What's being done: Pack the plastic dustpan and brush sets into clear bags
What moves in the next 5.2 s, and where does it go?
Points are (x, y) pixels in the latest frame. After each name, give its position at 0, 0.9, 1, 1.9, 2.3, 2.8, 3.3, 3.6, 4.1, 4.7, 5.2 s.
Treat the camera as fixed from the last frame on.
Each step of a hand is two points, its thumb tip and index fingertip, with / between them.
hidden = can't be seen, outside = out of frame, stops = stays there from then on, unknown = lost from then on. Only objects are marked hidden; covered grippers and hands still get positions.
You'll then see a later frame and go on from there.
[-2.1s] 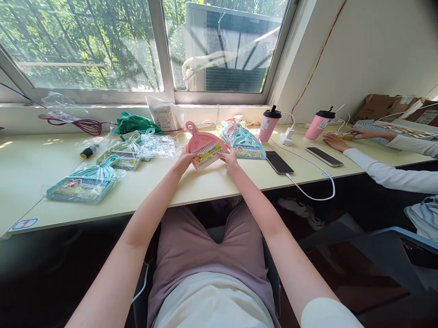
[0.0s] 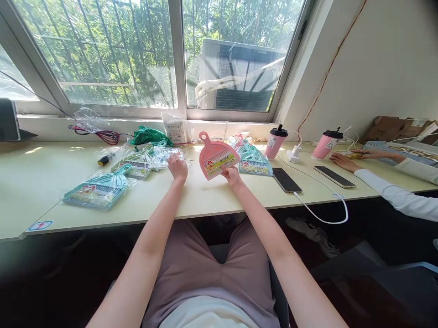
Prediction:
pink dustpan and brush set: (218, 159) (206, 172) (206, 172) (213, 161) (224, 153) (216, 159) (215, 158) (217, 160) (223, 160) (224, 161) (220, 158)
clear plastic bag: (166, 157) (167, 155) (168, 153) (182, 139) (215, 158) (211, 160) (215, 163) (217, 165) (222, 165) stops
left hand: (189, 158)/(184, 152) (169, 156)/(169, 155) (167, 155)/(167, 154) (196, 152)/(181, 139) (205, 169)/(210, 156) (194, 152)/(213, 156) (213, 167)/(211, 157) (214, 171)/(214, 157) (212, 163)/(219, 155) (219, 169)/(218, 166) (216, 166)/(217, 162)
right hand: (219, 166)/(223, 163) (211, 175)/(212, 170) (211, 176)/(211, 170) (216, 167)/(219, 163) (225, 162)/(227, 158) (219, 165)/(222, 161) (219, 167)/(221, 163) (226, 161)/(227, 159) (230, 158)/(232, 158) (233, 158)/(233, 157) (223, 164)/(228, 157)

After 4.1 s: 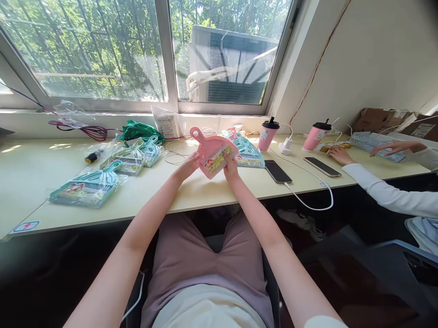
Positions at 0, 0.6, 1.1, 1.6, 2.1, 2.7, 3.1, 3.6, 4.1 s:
pink dustpan and brush set: (216, 154) (216, 154) (212, 152) (211, 154) (215, 151) (213, 153) (212, 153) (211, 154) (192, 153)
clear plastic bag: (214, 159) (216, 159) (213, 157) (213, 158) (215, 156) (214, 157) (213, 157) (212, 158) (192, 155)
left hand: (204, 157)/(211, 149) (212, 163)/(211, 160) (209, 160)/(210, 156) (210, 165)/(209, 158) (207, 154)/(211, 152) (211, 163)/(210, 157) (211, 165)/(209, 159) (209, 165)/(207, 157) (185, 162)/(186, 155)
right hand: (223, 152)/(224, 151) (226, 151)/(225, 151) (216, 158)/(220, 150) (216, 159)/(220, 152) (217, 157)/(222, 151) (217, 157)/(222, 150) (218, 159)/(222, 153) (216, 158)/(219, 156) (218, 159)/(211, 155)

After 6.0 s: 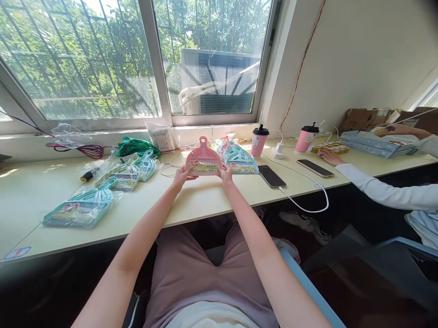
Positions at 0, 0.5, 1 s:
pink dustpan and brush set: (204, 160) (203, 161) (218, 166)
clear plastic bag: (204, 162) (203, 163) (218, 168)
left hand: (197, 167)/(195, 163) (198, 174)/(199, 166) (210, 178)/(212, 165)
right hand: (217, 166)/(218, 164) (217, 166)/(218, 164) (228, 164)/(228, 162)

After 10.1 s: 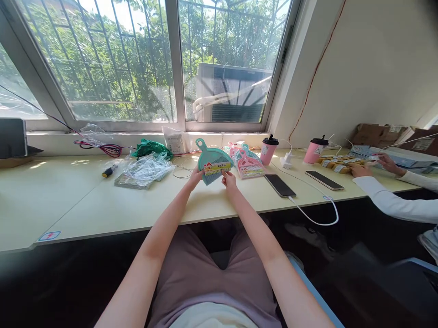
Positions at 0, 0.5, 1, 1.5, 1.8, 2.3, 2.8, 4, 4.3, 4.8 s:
teal dustpan: (213, 161) (209, 168) (213, 175) (199, 174) (199, 176) (200, 175) hidden (208, 173) (209, 173) (212, 175)
teal hand brush: (212, 159) (209, 170) (214, 174) (236, 173) (247, 183) (250, 182) (216, 169) (209, 173) (210, 173) (212, 175)
colorful label card: (217, 168) (232, 187) (229, 191) (229, 191) (229, 191) (229, 191) hidden hidden hidden hidden
left hand: (207, 163)/(205, 163) (199, 163)/(201, 164) (206, 165)/(209, 167) (187, 164)/(188, 166) (189, 169)/(185, 172) (186, 174)/(187, 174) unknown
right hand: (221, 170)/(223, 172) (234, 174)/(237, 165) (210, 166)/(216, 170) (234, 160)/(232, 166) (251, 172)/(250, 175) (253, 177)/(256, 178) (220, 157)/(224, 160) (210, 164)/(211, 166) (211, 163)/(212, 165) (208, 161)/(209, 161)

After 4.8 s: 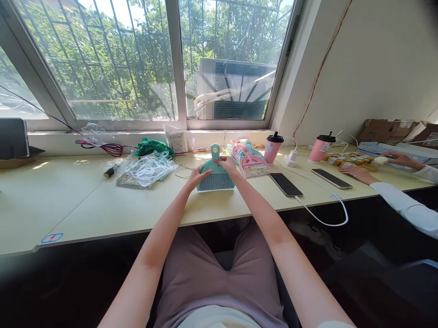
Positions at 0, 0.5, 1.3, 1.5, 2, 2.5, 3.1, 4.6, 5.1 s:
teal dustpan: (215, 174) (204, 165) (201, 165) (201, 165) (202, 165) (200, 162) (200, 162) (206, 162) hidden
teal hand brush: (215, 174) (205, 167) (202, 166) (202, 165) (202, 166) (201, 164) (200, 162) (206, 162) hidden
colorful label card: hidden (228, 179) (229, 197) (234, 195) (244, 195) (244, 192) (207, 174) (227, 173) hidden
left hand: (212, 170)/(209, 170) (198, 163)/(196, 165) (199, 168)/(195, 163) (199, 167)/(194, 163) (200, 168)/(195, 164) (198, 166)/(194, 164) (199, 165)/(195, 159) (210, 175)/(205, 161) unknown
right hand: (211, 159)/(212, 160) (225, 172)/(224, 170) (228, 196)/(225, 186) (234, 197)/(230, 186) (239, 196)/(238, 186) (248, 197)/(246, 191) (208, 163)/(211, 166) (211, 164)/(215, 164) (276, 186)/(296, 178)

